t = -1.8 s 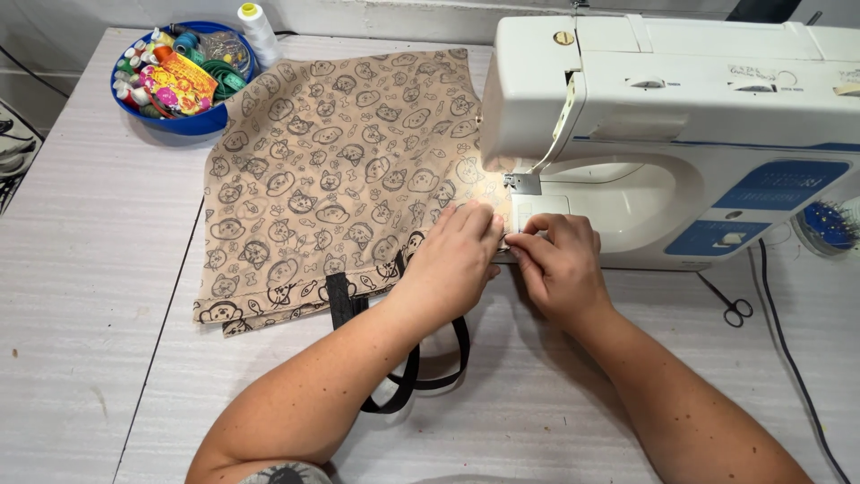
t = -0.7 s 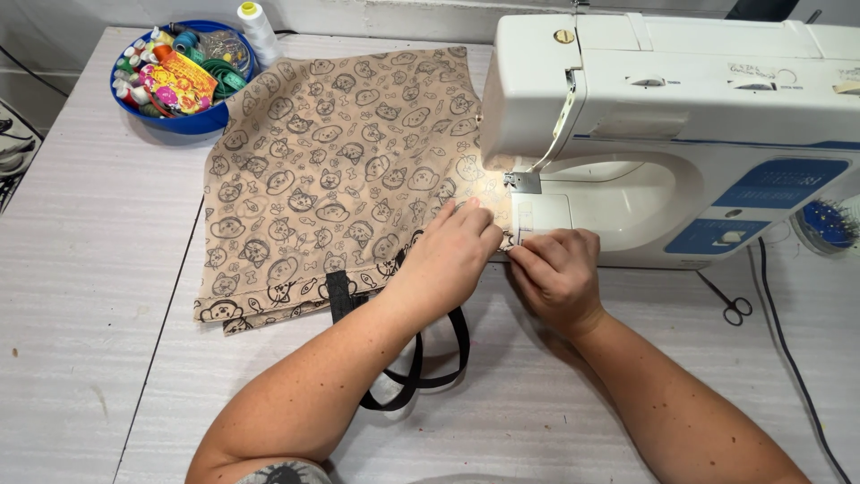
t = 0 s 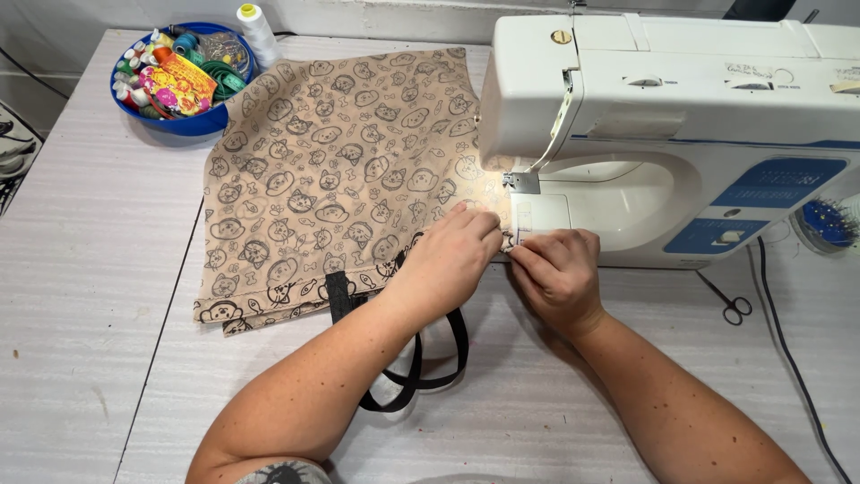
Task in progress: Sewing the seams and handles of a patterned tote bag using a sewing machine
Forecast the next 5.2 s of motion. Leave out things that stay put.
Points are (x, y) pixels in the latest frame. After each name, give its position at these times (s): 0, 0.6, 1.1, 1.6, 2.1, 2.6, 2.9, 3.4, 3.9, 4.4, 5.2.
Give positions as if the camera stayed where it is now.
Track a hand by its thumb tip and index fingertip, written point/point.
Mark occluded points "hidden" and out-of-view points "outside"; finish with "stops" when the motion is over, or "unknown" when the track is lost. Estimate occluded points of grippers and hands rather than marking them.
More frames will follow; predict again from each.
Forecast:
left hand: (492, 245)/(496, 239) (494, 246)/(495, 241) (493, 246)/(495, 242) (495, 241)/(494, 237) (500, 256)/(487, 242) (503, 276)/(504, 220) (502, 280)/(502, 219) (500, 292)/(501, 218) (501, 291)/(502, 216) (501, 284)/(502, 214) (501, 280)/(502, 210)
right hand: (509, 255)/(513, 250) (508, 255)/(508, 243) (507, 255)/(508, 241) (508, 250)/(506, 235) (503, 260)/(504, 232) (500, 264)/(503, 228) (500, 265)/(504, 228) (501, 260)/(504, 226) (507, 255)/(509, 222) (506, 254)/(507, 219) (501, 248)/(511, 210)

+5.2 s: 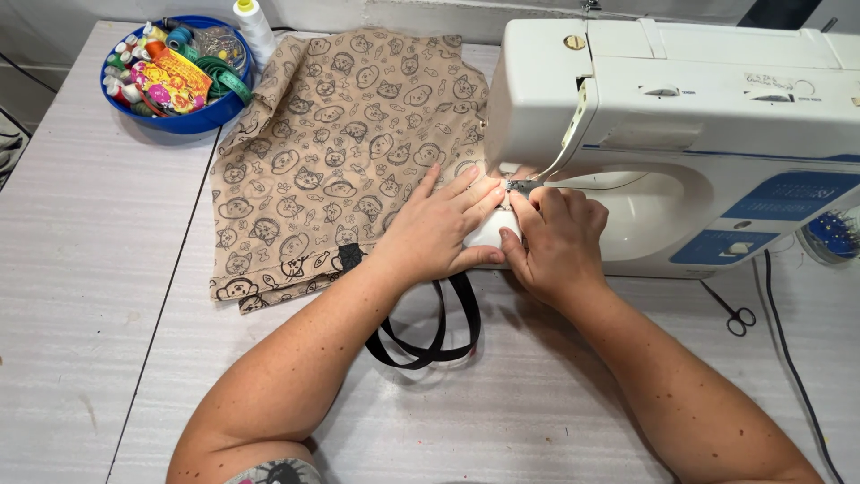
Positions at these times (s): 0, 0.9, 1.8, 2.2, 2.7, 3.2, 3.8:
left hand: (505, 261)/(504, 192) (507, 253)/(501, 184) (502, 246)/(499, 181) (504, 242)/(498, 183) (506, 241)/(501, 179) (506, 245)/(498, 187) (506, 249)/(500, 183)
right hand: (505, 230)/(512, 191) (689, 272)/(687, 250) (739, 278)/(733, 259) (737, 280)/(732, 263) (730, 281)/(729, 267) (734, 275)/(723, 274) (732, 274)/(725, 272)

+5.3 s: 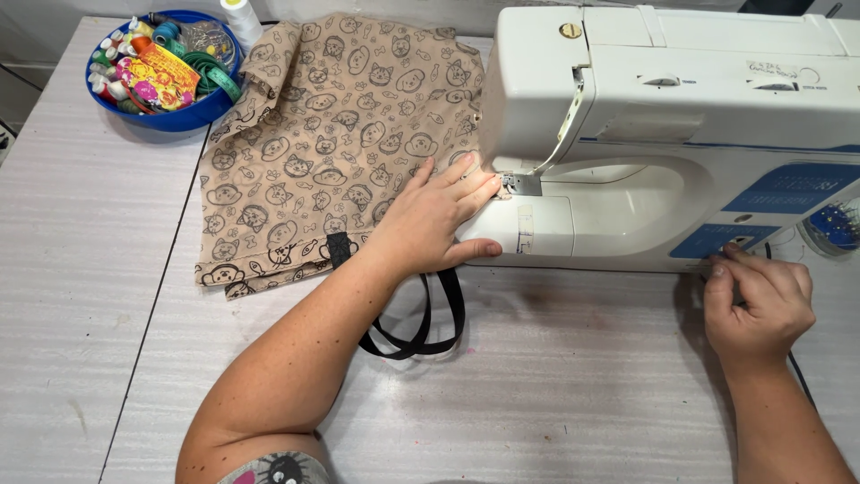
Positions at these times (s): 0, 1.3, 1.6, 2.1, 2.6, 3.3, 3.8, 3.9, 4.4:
left hand: (501, 251)/(498, 179) (502, 242)/(495, 175) (501, 241)/(497, 174) (502, 238)/(492, 178) (503, 236)/(495, 174) (447, 69)/(474, 81) outside/(491, 92) outside/(515, 57) outside/(512, 49)
right hand: (725, 261)/(717, 258) (740, 282)/(730, 269) (740, 284)/(730, 270) (738, 286)/(728, 272) (737, 285)/(727, 272) (736, 279)/(726, 267) (722, 272)/(711, 262) (718, 274)/(709, 262) (703, 273)/(691, 261)

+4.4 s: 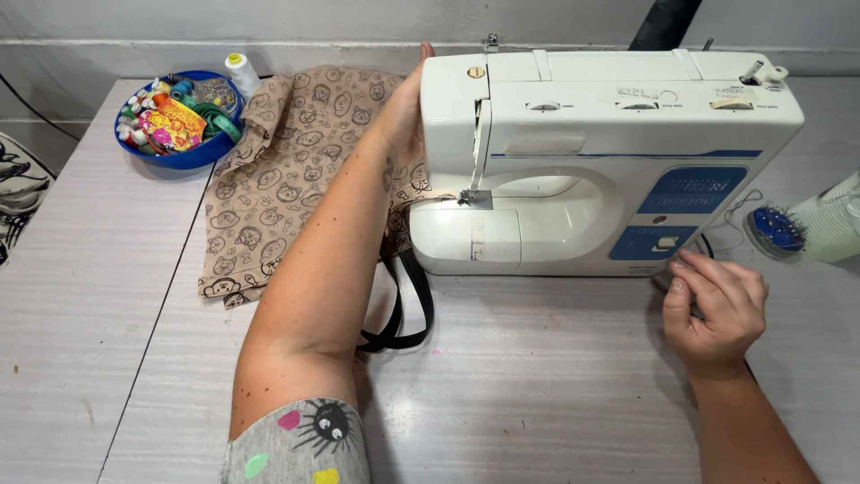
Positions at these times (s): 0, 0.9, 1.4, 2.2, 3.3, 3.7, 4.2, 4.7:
beige patterned tote bag with black handles: (320, 175) (320, 175) (325, 193) (320, 376) (338, 472) outside (321, 411) (287, 379)
left hand: (425, 43)/(487, 81) (366, 170)/(350, 187) (357, 291)/(332, 251) (467, 437)/(433, 359) outside outside (213, 372)/(209, 348) (301, 316)/(299, 318)
right hand: (683, 276)/(672, 266) (683, 275)/(674, 266) (671, 266)/(660, 260) (676, 281)/(662, 276) outside/(517, 457) (534, 412)/(520, 409) (504, 399)/(468, 361) (492, 277)/(480, 244)

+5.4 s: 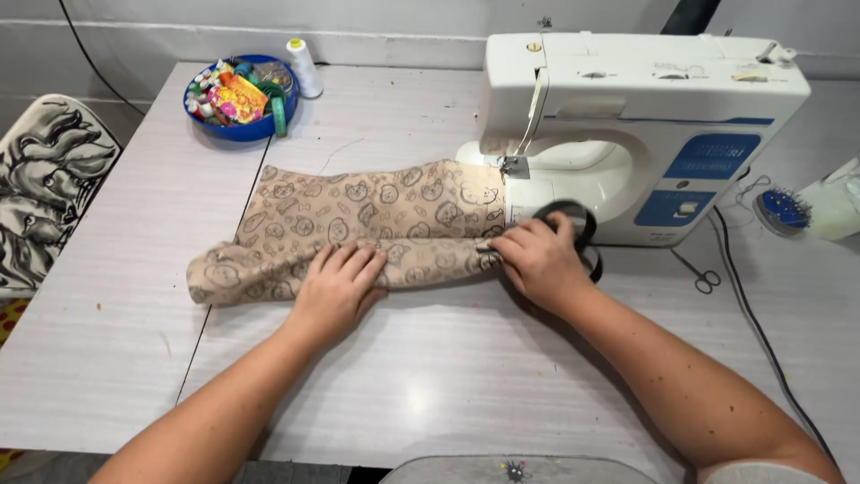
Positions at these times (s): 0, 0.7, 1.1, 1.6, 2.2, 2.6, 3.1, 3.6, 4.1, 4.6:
beige patterned tote bag with black handles: (370, 239) (385, 265) (480, 315) (577, 342) (566, 343) (562, 334) (569, 321) (572, 332) (578, 337) (579, 335)
left hand: (384, 290)/(385, 255) (417, 314)/(410, 309) (550, 311)/(552, 277) (637, 305)/(616, 265) (526, 417)/(514, 362) (522, 416)/(510, 359) (535, 421)/(524, 358) (463, 44)/(493, 69) (471, 40)/(536, 76) (460, 59)/(500, 120)
right hand: (500, 259)/(496, 246) (591, 187)/(594, 181) (575, 169)/(573, 153) (597, 248)/(632, 192) (592, 234)/(597, 183) (527, 229)/(522, 188) (513, 226)/(521, 176) (527, 242)/(522, 181) stops

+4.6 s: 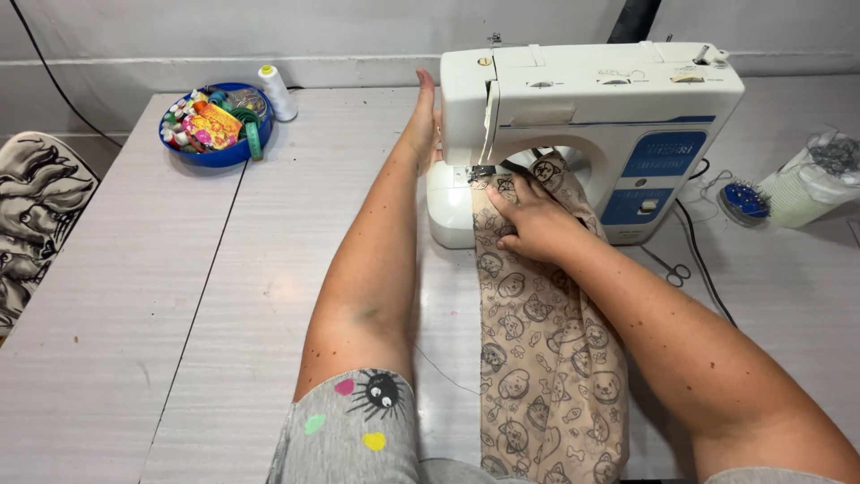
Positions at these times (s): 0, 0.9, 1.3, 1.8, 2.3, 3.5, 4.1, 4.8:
left hand: (415, 71)/(459, 126) (497, 243)/(493, 207) (499, 246)/(491, 206) (500, 249)/(491, 207) (501, 248)/(492, 203) (493, 256)/(484, 211) (493, 254)/(483, 207) (495, 246)/(485, 201)
right hand: (499, 247)/(487, 185) (522, 221)/(499, 201) (708, 138)/(695, 141) (680, 143)/(666, 150) (734, 141)/(741, 126) (505, 254)/(503, 196) (502, 258)/(505, 196) (652, 185)/(651, 182)

